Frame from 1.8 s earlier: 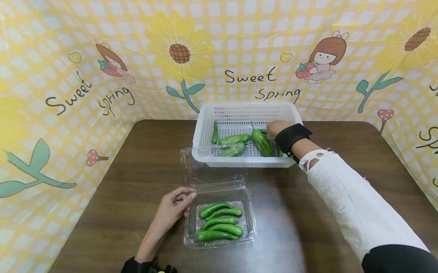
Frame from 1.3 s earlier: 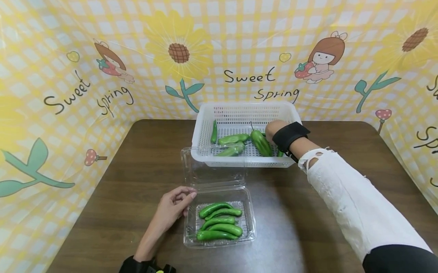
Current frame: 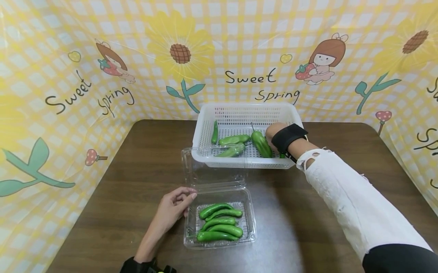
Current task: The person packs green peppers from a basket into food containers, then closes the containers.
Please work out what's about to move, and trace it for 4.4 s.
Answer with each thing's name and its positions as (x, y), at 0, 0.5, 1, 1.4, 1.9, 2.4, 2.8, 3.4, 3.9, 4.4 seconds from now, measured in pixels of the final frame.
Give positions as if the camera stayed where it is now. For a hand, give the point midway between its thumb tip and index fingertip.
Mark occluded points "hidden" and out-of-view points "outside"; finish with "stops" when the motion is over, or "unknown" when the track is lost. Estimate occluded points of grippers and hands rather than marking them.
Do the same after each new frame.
curved green pepper: hidden hidden hidden (269, 139) (278, 137) (279, 137) (280, 135) (281, 135) (283, 137) (286, 140)
right hand: (271, 147) (269, 146) (270, 147) (272, 145) (272, 141) (273, 141) (275, 141) (280, 142) (280, 146) (283, 150)

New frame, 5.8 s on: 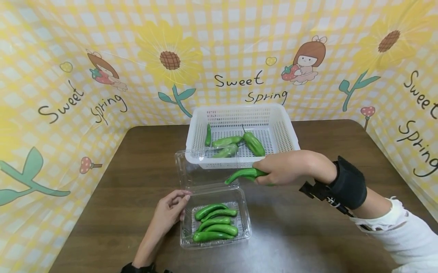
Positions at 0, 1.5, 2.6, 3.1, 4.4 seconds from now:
curved green pepper: (249, 174) (209, 208) (207, 213) (208, 216) (210, 220)
right hand: (252, 182) (211, 207) (210, 209) (210, 211) (212, 213)

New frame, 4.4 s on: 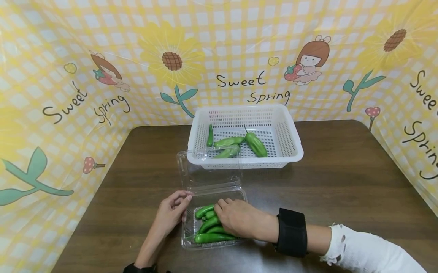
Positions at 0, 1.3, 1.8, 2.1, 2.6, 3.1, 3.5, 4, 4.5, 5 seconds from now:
right hand: (214, 214) (214, 218) (213, 217) (213, 211) (216, 191) (223, 151) (219, 129) (218, 112) (213, 114) (208, 125)

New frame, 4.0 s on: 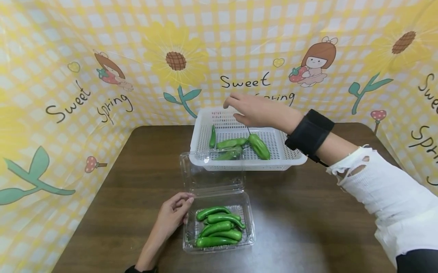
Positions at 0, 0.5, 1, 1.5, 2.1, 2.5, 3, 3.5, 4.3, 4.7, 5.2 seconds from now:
slim green pepper with stem: (213, 137) (213, 137) (213, 137) (213, 137) (215, 141) (216, 140) (220, 137) (220, 136) stops
right hand: (222, 113) (216, 115) (211, 126) (207, 136) (210, 139) (212, 138) (217, 134) (216, 135) (218, 132) (217, 133) (219, 136)

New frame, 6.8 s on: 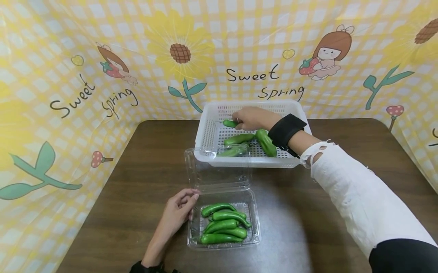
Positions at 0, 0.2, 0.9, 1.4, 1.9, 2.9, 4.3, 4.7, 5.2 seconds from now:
slim green pepper with stem: (232, 124) (236, 124) (241, 126) (249, 121) (260, 120) (271, 126) (263, 156) (253, 170) (242, 186)
right hand: (228, 128) (233, 128) (238, 130) (247, 127) (257, 126) (267, 134) (259, 161) (250, 174) (240, 189)

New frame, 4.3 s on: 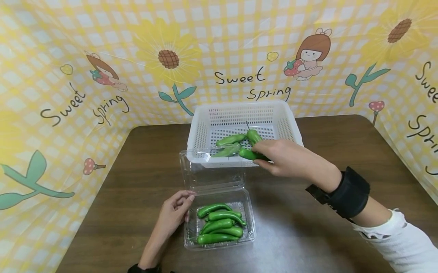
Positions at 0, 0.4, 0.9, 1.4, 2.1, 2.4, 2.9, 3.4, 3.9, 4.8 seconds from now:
slim green pepper with stem: (251, 155) (242, 168) (233, 184) (223, 196) (214, 206) (213, 206) (213, 208) (215, 210) (215, 211) (219, 210)
right hand: (247, 160) (239, 172) (231, 187) (222, 198) (215, 201) (214, 202) (215, 206) (216, 205) (216, 204) (219, 196)

